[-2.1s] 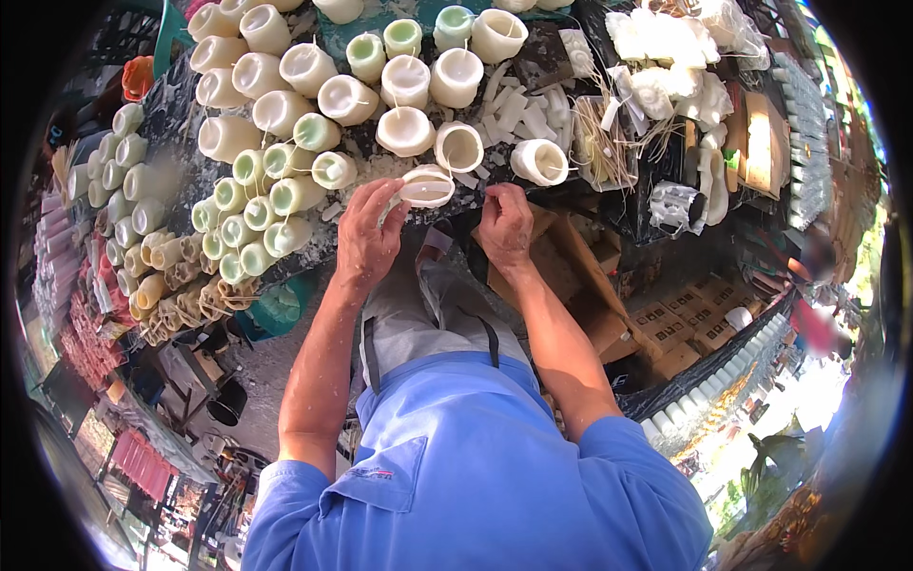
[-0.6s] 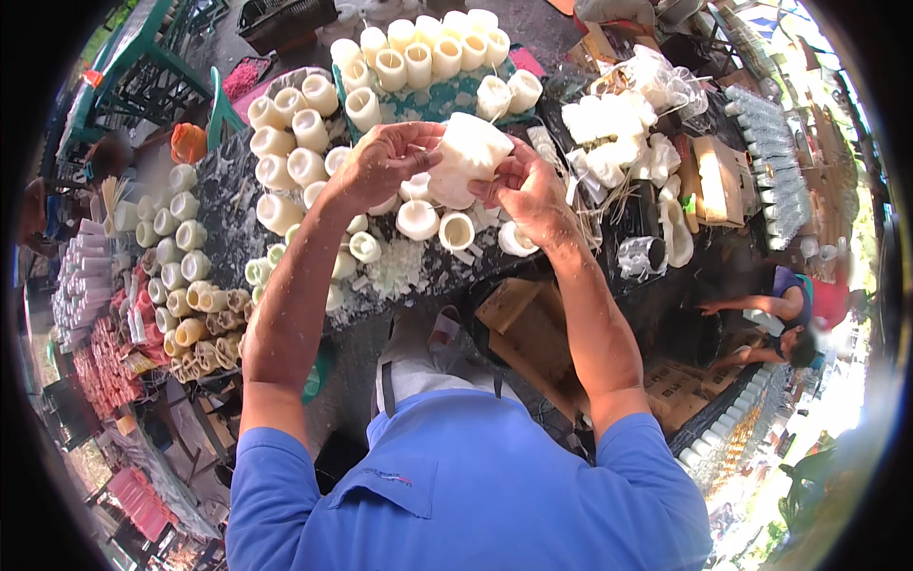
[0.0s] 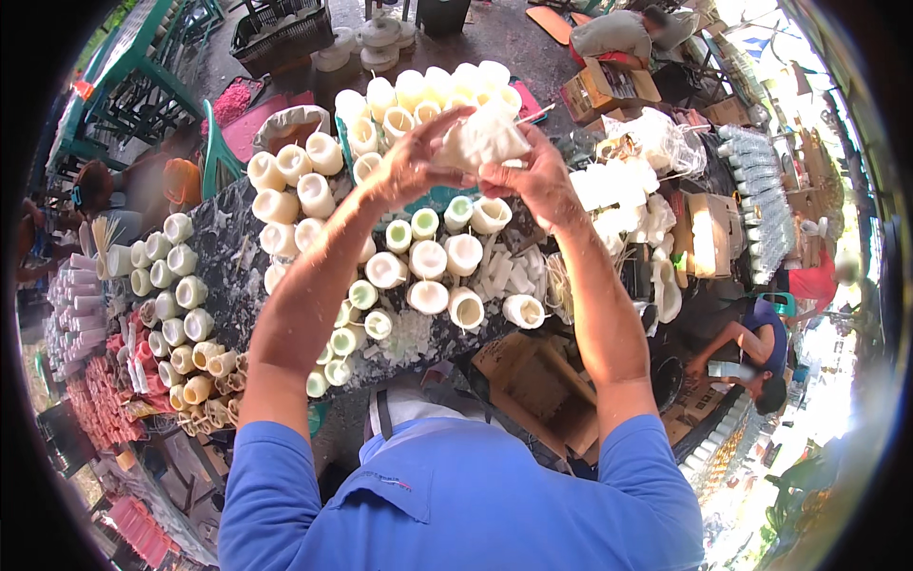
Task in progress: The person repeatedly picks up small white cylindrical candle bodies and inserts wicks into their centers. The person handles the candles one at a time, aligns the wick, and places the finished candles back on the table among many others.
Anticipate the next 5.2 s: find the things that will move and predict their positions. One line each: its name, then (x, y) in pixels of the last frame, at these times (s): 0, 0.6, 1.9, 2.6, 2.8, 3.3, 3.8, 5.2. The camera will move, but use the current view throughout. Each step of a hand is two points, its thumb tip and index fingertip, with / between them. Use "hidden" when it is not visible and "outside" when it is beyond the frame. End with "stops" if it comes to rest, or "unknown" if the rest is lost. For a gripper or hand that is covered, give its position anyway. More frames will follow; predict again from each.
white hollow candle with wick: (482, 143) (479, 185) (482, 204) (471, 201) (466, 200) (463, 204) (463, 196) (469, 176)
left hand: (471, 187)/(471, 112) (471, 233)/(476, 159) (477, 256)/(480, 186) (469, 246)/(473, 188) (463, 242)/(466, 188) (461, 245)/(463, 195) (465, 226)/(466, 191) (470, 163)/(470, 163)
right hand: (483, 169)/(493, 129) (510, 179)/(511, 166) (480, 238)/(500, 187) (467, 248)/(481, 198) (465, 240)/(482, 189) (467, 237)/(479, 196) (466, 229)/(480, 188) (474, 197)/(483, 182)

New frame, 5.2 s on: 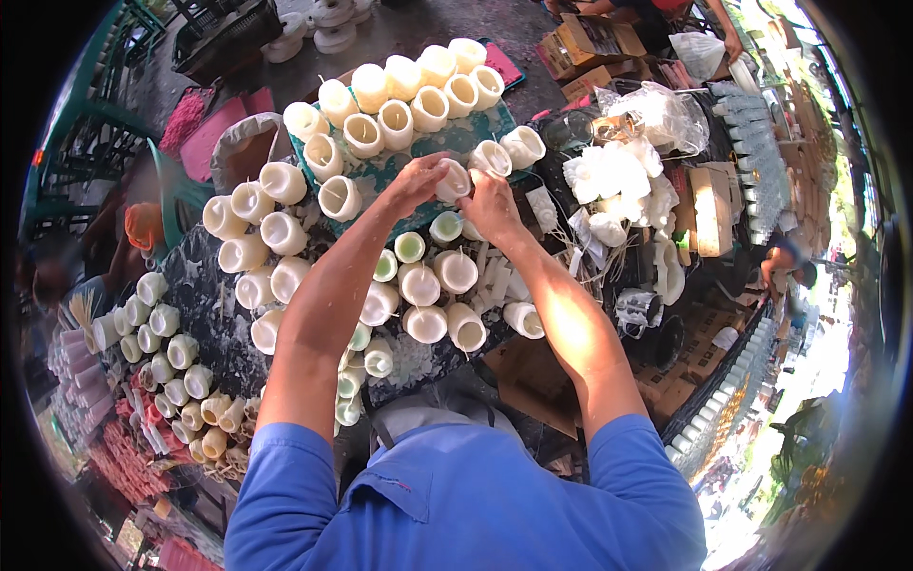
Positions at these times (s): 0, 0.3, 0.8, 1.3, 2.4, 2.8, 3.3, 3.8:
left hand: (451, 162)/(450, 157) (446, 161)/(449, 160) (454, 157)/(460, 159) (453, 159)/(450, 157) (428, 156)/(433, 149) (372, 166)/(370, 138) (355, 207)/(308, 182) (344, 192)/(302, 176)
right hand: (460, 200)/(468, 182) (460, 196)/(466, 180) (469, 192)/(471, 173) (471, 189)/(473, 173) (505, 174)/(506, 169) (538, 200)/(537, 196) (540, 291)/(544, 280) (544, 302)/(549, 295)

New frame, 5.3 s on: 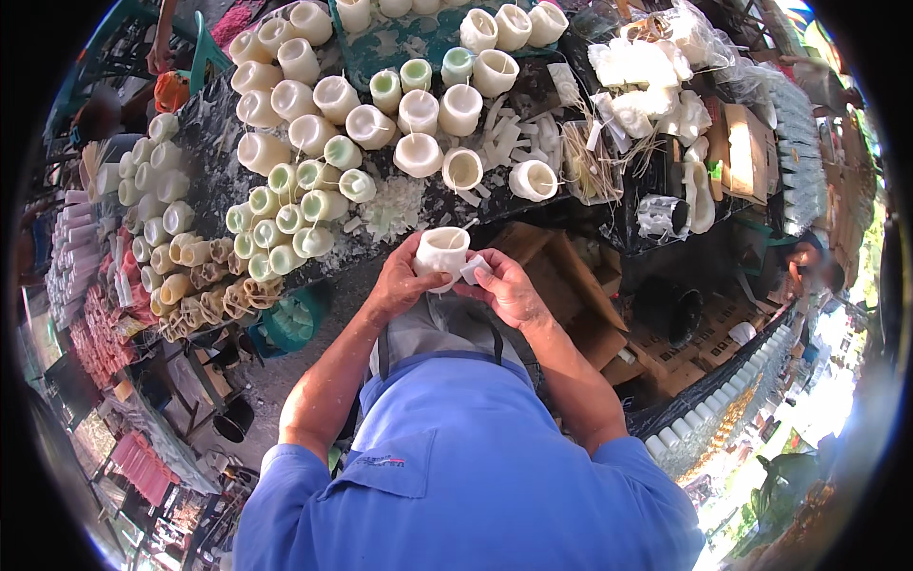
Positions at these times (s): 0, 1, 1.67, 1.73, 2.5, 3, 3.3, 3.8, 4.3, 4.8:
white hollow candle with wick: (441, 254) (442, 212) (443, 220) (443, 222) (432, 213) stops
small white wax strip: (475, 267) (465, 232) hidden hidden hidden hidden hidden hidden hidden hidden
small white wax piece: hidden hidden hidden hidden (500, 144) (443, 246) (428, 262) (395, 241) (431, 278) (418, 270)
left hand: (450, 274)/(443, 234) (434, 199)/(433, 196) (434, 221)/(430, 217) (434, 228)/(431, 224) (429, 252)/(435, 243) (441, 261)/(440, 225) (433, 267)/(436, 258) (410, 242)/(410, 239) (426, 260)/(419, 247) (425, 281)/(415, 240)
right hand: (475, 268)/(467, 256) (466, 240)/(470, 225) (489, 193)/(490, 192) (497, 172)/(497, 173) (506, 149)/(505, 137) (454, 244)/(450, 231) (436, 272)/(445, 256) (445, 222)/(448, 201) (431, 280)/(431, 261) (451, 219)/(441, 200)

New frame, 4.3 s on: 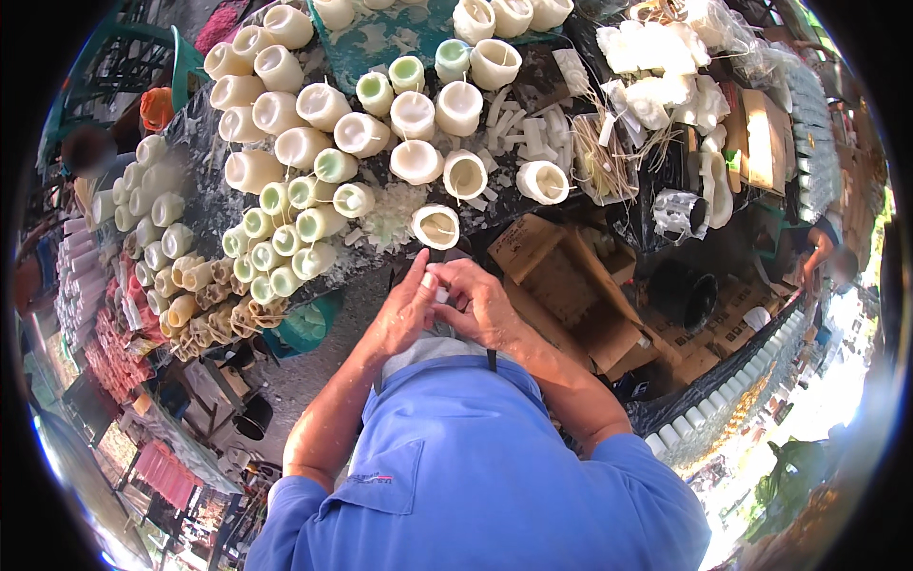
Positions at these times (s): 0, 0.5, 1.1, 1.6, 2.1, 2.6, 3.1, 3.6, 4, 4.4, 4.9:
small white wax piece: (438, 293) (425, 283) (455, 289) (459, 223) (442, 225) hidden hidden hidden hidden hidden hidden
left hand: (431, 275)/(424, 256) (432, 294)/(419, 251) (454, 299)/(449, 242) (422, 233)/(420, 210) (419, 236)/(421, 218) (427, 243)/(421, 216) (443, 240)/(444, 222) (425, 253)/(425, 209) (434, 247)/(424, 211) (440, 247)/(427, 214) (435, 249)/(435, 201)
right hand: (437, 296)/(437, 275) (455, 230)/(443, 211) (462, 289)/(453, 272) (474, 233)/(471, 216) (455, 234)/(454, 221) (475, 216)/(478, 194) (488, 232)/(496, 223) (444, 241)/(457, 242) (446, 232)/(450, 228) (461, 227)/(464, 226) (449, 237)/(455, 221)

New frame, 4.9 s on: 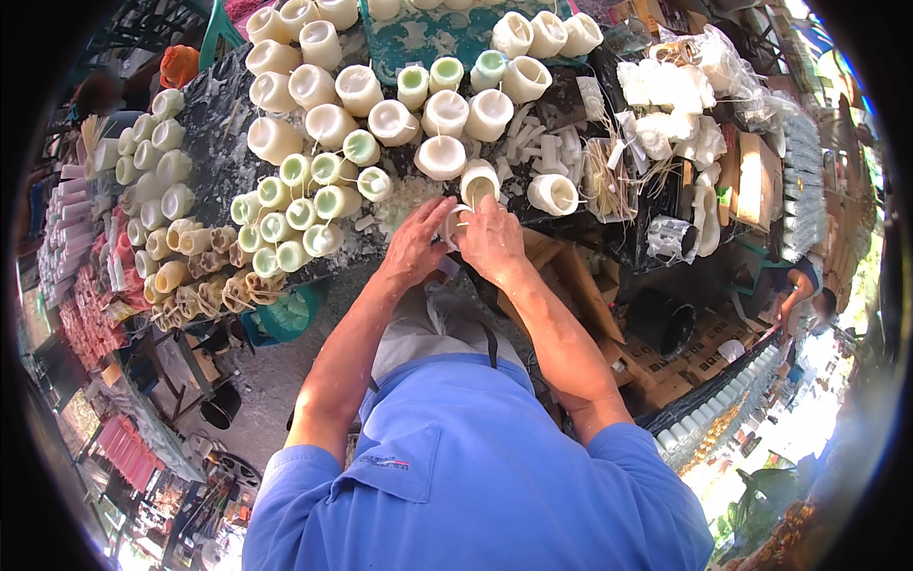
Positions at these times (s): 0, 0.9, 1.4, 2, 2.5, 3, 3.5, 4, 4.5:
long white wax strip: hidden hidden hidden (493, 227) (481, 209) (478, 225) (459, 224) hidden hidden
left hand: (443, 246)/(450, 199) (448, 247)/(451, 197) (444, 255)/(446, 200) (420, 237)/(426, 205) (446, 251)/(436, 217) (461, 227)/(460, 219) (452, 234)/(440, 211) (448, 235)/(441, 203) (450, 235)/(457, 207)
right hand: (458, 235)/(464, 221) (477, 224)/(486, 217) (544, 132)/(541, 127) (501, 237)/(503, 232) (496, 223)/(499, 214) (488, 231)/(491, 222) (472, 230)/(476, 221) stops

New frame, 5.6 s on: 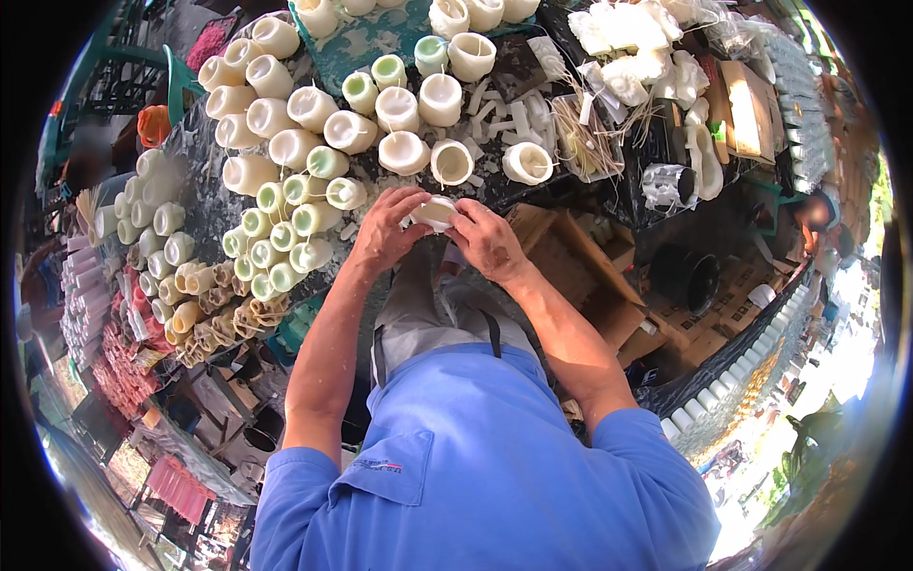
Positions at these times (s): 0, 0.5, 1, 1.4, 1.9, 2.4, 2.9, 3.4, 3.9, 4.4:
flat white wax piece: hidden hidden hidden hidden hidden (525, 111) (463, 197) (440, 249) (442, 287) (449, 309)
left hand: (425, 232)/(427, 197) (425, 232)/(421, 194) (425, 240)/(425, 194) (425, 234)/(428, 200) (422, 231)/(422, 185) (417, 230)/(411, 190) (413, 242)/(401, 210) (427, 247)/(426, 230) (431, 287)/(432, 275) (442, 325)/(437, 297)
right hand: (452, 234)/(452, 218) (454, 230)/(452, 205) (453, 239)/(455, 199) (450, 233)/(453, 201) (507, 148)/(514, 139) (529, 125)/(543, 114) (463, 213)/(460, 197) (441, 265)/(435, 231) (449, 301)/(446, 277) (454, 326)/(451, 297)

